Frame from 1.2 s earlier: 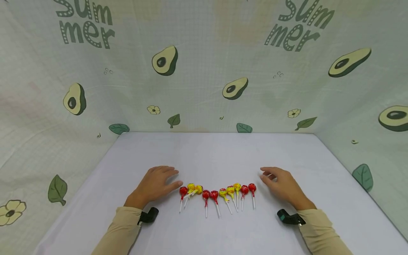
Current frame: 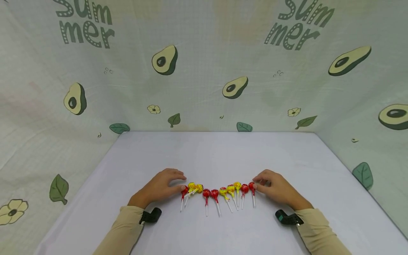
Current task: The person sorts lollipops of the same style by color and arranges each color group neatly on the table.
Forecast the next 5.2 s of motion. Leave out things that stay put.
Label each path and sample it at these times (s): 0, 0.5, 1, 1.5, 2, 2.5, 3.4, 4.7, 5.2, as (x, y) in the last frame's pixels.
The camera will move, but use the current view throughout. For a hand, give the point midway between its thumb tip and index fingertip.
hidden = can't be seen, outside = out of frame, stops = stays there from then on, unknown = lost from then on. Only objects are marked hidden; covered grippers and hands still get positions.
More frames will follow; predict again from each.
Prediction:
red lollipop: (252, 188) (252, 188) (252, 188) (254, 187) (255, 183) (253, 177) (238, 166) (228, 154) (225, 152)
right hand: (257, 187) (255, 188) (254, 189) (257, 188) (257, 184) (256, 178) (241, 166) (230, 153) (226, 151)

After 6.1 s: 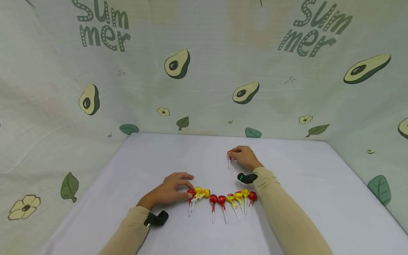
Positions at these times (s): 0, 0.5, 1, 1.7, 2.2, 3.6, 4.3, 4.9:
right hand: (231, 155) (232, 155) (231, 155) (231, 156) (232, 155) (241, 160) (246, 168) (251, 175)

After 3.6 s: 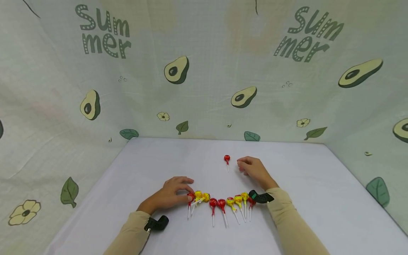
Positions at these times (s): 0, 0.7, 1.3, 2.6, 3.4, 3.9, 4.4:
red lollipop: (191, 198) (191, 198) (191, 198) (190, 194) (189, 188) (188, 186) (188, 182)
left hand: (193, 200) (193, 200) (193, 200) (192, 197) (191, 188) (190, 186) (190, 182)
right hand: (240, 163) (244, 170) (250, 177) (255, 195) (254, 199) stops

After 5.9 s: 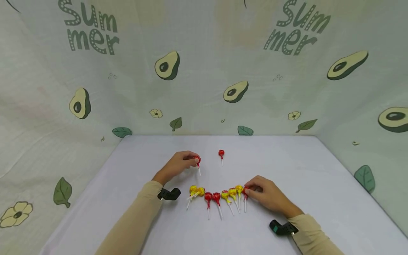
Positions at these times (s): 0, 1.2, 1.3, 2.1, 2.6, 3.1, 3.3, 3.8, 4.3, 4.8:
red lollipop: (198, 161) (209, 158) (210, 158) (216, 160) (216, 156) (216, 153) stops
left hand: (200, 161) (213, 157) (214, 157) (221, 159) (219, 155) stops

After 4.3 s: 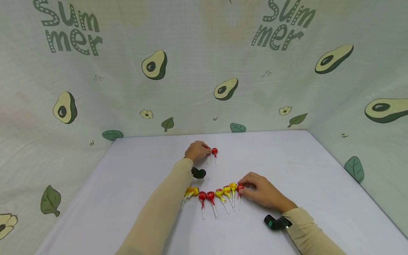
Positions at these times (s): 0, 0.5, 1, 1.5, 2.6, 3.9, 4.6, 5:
left hand: (211, 152) (210, 152) (210, 151) (209, 151) (207, 150) (193, 176) (195, 188) (193, 191)

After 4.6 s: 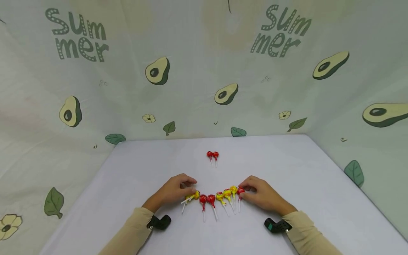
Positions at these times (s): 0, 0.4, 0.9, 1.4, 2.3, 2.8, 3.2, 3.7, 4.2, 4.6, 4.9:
red lollipop: (240, 193) (240, 193) (240, 193) (240, 193) (241, 192) (241, 192) (242, 190) (243, 188) (242, 181) (241, 176) (239, 174)
left hand: (197, 190) (195, 193) (193, 196) stops
right hand: (241, 194) (241, 194) (241, 193) (241, 193) (242, 193) (243, 193) (243, 192) (243, 189) (243, 183) (242, 178) (240, 175)

